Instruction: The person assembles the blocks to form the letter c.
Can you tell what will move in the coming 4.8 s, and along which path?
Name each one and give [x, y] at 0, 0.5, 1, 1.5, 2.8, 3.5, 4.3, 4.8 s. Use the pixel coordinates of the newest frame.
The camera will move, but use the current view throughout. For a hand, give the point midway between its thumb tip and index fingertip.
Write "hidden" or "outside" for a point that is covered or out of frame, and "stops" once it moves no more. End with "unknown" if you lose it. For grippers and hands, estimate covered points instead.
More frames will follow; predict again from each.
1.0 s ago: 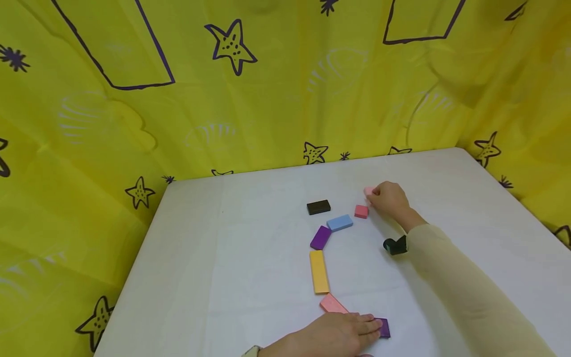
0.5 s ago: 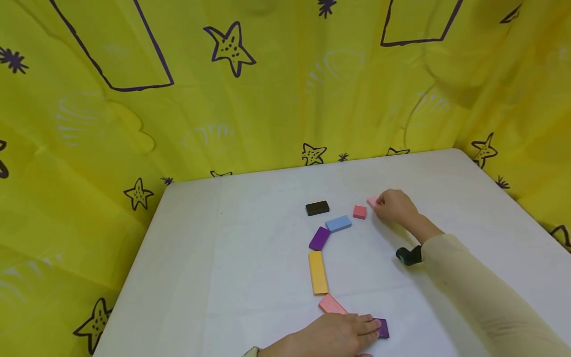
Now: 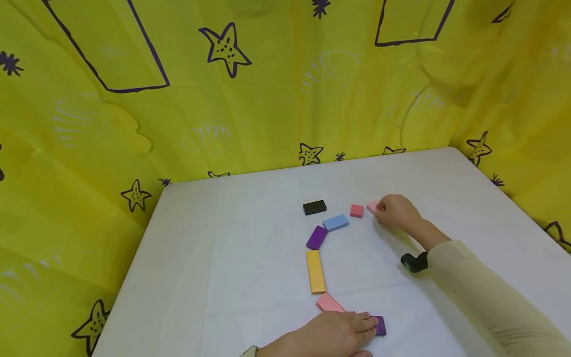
light pink rectangular block: [374, 207] [377, 217] [380, 229] [382, 243] [387, 280] [390, 299] [391, 315] [392, 318]
right hand: [382, 214] [388, 224] [389, 234] [391, 248] [395, 287] [400, 305] [401, 321] [402, 324]

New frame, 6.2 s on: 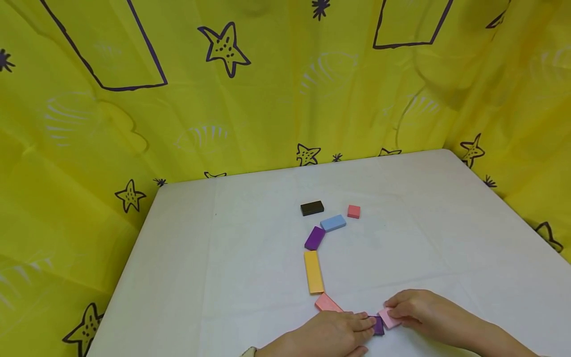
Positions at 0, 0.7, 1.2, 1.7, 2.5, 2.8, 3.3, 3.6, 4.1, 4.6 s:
left hand: [376, 344] [376, 333] [353, 286] [337, 255] [331, 238] [332, 237] unknown
right hand: [397, 322] [387, 307] [376, 263] [369, 241] [356, 219] [352, 217] [347, 214] [343, 212] [331, 209] [316, 208]

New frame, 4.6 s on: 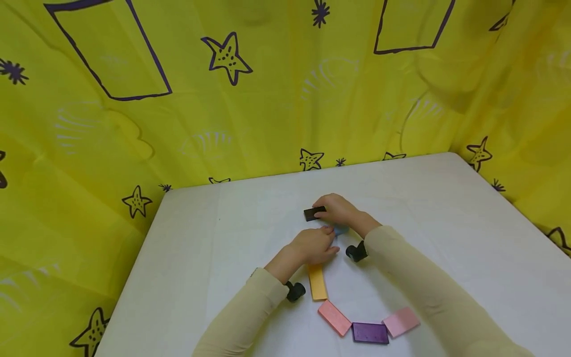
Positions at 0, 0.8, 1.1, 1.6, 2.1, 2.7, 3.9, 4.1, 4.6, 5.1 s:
dark brown rectangular block: [314, 213] [326, 210] [334, 208] [349, 205] [361, 203] [375, 206] [377, 227] [374, 230] [370, 232] [363, 229]
right hand: [319, 213] [331, 212] [340, 210] [355, 208] [367, 207] [381, 209] [384, 230] [381, 233] [375, 236] [369, 233]

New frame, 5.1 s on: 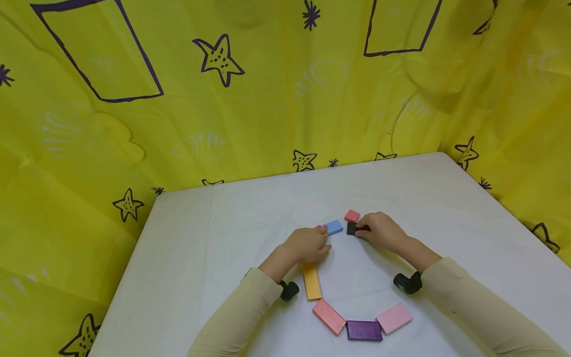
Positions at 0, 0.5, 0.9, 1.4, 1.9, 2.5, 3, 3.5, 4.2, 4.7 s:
right hand: [361, 232] [359, 230] [358, 226] [356, 226] [356, 226] [353, 224] [351, 210] [349, 211] [349, 213] [355, 214]

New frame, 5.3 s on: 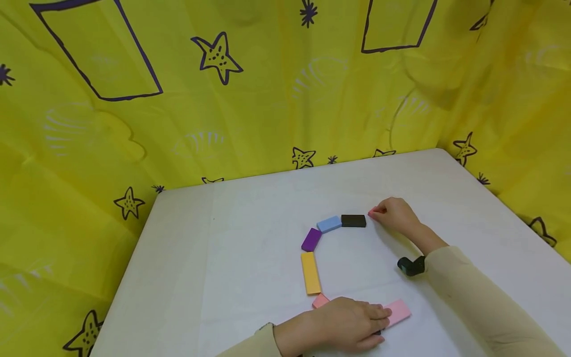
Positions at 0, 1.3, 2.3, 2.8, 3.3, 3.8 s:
small coral square block: [373, 213] [392, 245] [399, 271] [401, 282] [403, 290] [404, 291]
right hand: [377, 216] [396, 252] [400, 278] [404, 289] [406, 298] [408, 299]

